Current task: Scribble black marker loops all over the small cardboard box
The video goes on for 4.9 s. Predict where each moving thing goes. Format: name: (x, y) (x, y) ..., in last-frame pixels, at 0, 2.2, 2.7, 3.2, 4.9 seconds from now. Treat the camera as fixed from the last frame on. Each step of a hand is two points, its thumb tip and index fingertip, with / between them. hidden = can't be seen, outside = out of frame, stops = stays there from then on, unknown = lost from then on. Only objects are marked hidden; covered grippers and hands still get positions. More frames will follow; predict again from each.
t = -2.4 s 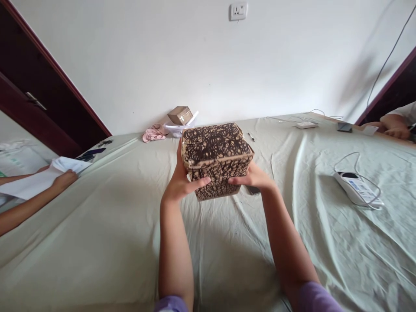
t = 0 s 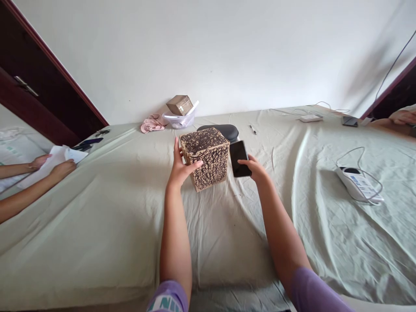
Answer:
scribbled cardboard box: (205, 158) (186, 150) (192, 146) (220, 152) (207, 170)
black smartphone: (240, 159) (248, 170) (250, 177) stops
left hand: (203, 162)/(177, 136) (179, 154)/(149, 139) (172, 151)/(156, 138) (195, 175)/(186, 144) (186, 151)/(200, 158)
right hand: (237, 161)/(238, 157) (253, 164)/(252, 167) (234, 164)/(238, 145) unknown

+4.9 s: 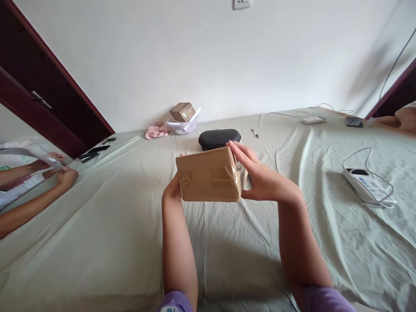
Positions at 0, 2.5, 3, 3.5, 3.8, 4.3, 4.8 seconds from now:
scribbled cardboard box: (211, 174) (232, 146) (220, 152) (227, 148) (193, 153) (181, 153) (180, 153)
black marker cap: hidden hidden hidden hidden hidden (221, 164) (227, 156)
left hand: (190, 156)/(203, 163) (219, 194)/(214, 164) (202, 176)/(191, 140) (216, 178)/(196, 134) (193, 163)/(165, 141) (179, 159)/(152, 149) (171, 159)/(148, 150)

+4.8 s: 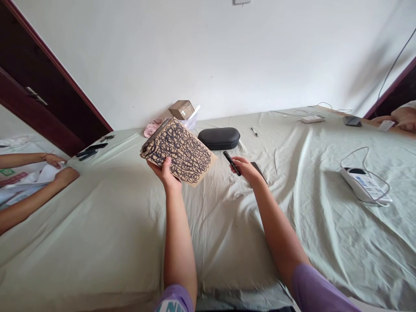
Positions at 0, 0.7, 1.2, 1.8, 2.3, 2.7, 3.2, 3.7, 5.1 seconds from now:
scribbled cardboard box: (179, 152) (178, 151) (185, 156) (191, 162) (199, 169) (199, 169) (205, 168) (196, 167) (197, 167)
black marker: (233, 164) (232, 168) (234, 174) (235, 165) (243, 156) (240, 155) (240, 163) (232, 171) (232, 172)
black marker cap: (227, 155) (227, 165) (229, 173) (227, 171) (227, 171) (227, 171) (227, 171) hidden (227, 170)
left hand: (170, 158)/(147, 148) (171, 157)/(147, 147) (175, 156)/(154, 147) (179, 155)/(167, 149) (189, 157)/(183, 154) (194, 160)/(181, 149) (195, 163)/(191, 159) (182, 161)/(183, 159) (183, 164)/(177, 155)
right hand: (231, 158)/(231, 159) (228, 169)/(229, 171) (237, 178)/(235, 172) (229, 159)/(224, 157) (229, 146)/(226, 154) (229, 146)/(223, 150) (222, 161)/(222, 163) (218, 170)/(219, 174) (226, 170)/(228, 168)

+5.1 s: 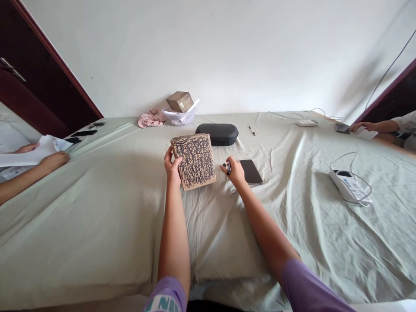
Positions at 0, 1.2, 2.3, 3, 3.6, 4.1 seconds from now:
black marker: (229, 168) (258, 177) (257, 185) (255, 172) (256, 163) (234, 157)
black marker cap: (224, 166) (214, 148) (212, 144) (224, 145) (233, 146) (232, 150)
left hand: (180, 156)/(174, 147) (211, 149)/(216, 134) (206, 148)/(213, 132) (217, 148)/(224, 135) (225, 153)/(231, 136) (206, 153)/(182, 136)
right hand: (223, 166)/(225, 164) (246, 169)/(232, 150) (236, 173)/(234, 167) (234, 161)/(234, 153) (239, 150)/(233, 145) (233, 162)/(229, 150)

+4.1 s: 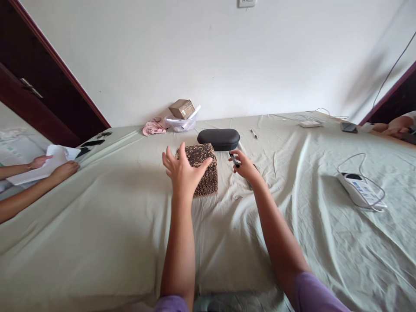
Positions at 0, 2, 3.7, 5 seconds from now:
scribbled cardboard box: (199, 170) (213, 159) (221, 130) (223, 144)
black marker: (235, 162) hidden (237, 183) (237, 183)
left hand: (206, 160)/(182, 144) (209, 169)/(183, 137) (209, 154)/(212, 155) (207, 182)/(202, 157)
right hand: (234, 168)/(230, 155) (224, 156)/(222, 141) (244, 141)/(228, 138) unknown

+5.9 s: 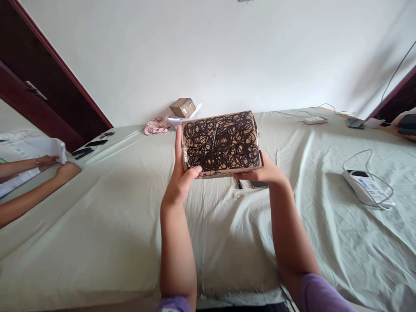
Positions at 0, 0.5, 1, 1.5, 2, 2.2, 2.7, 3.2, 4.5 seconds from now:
scribbled cardboard box: (221, 145) (191, 152) (190, 151) (188, 152) (185, 153) (184, 153) (181, 156) stops
black marker: (240, 183) (240, 183) (239, 168) (237, 169) (240, 172) (239, 173) (232, 157) (243, 161) (249, 157)
left hand: (201, 169)/(181, 127) (187, 155)/(153, 131) (166, 150)/(168, 144) (164, 149)/(169, 144) (161, 148)/(163, 143) (160, 147)/(163, 143) (157, 148)/(160, 145) (159, 148)/(158, 145) (160, 152)/(155, 144)

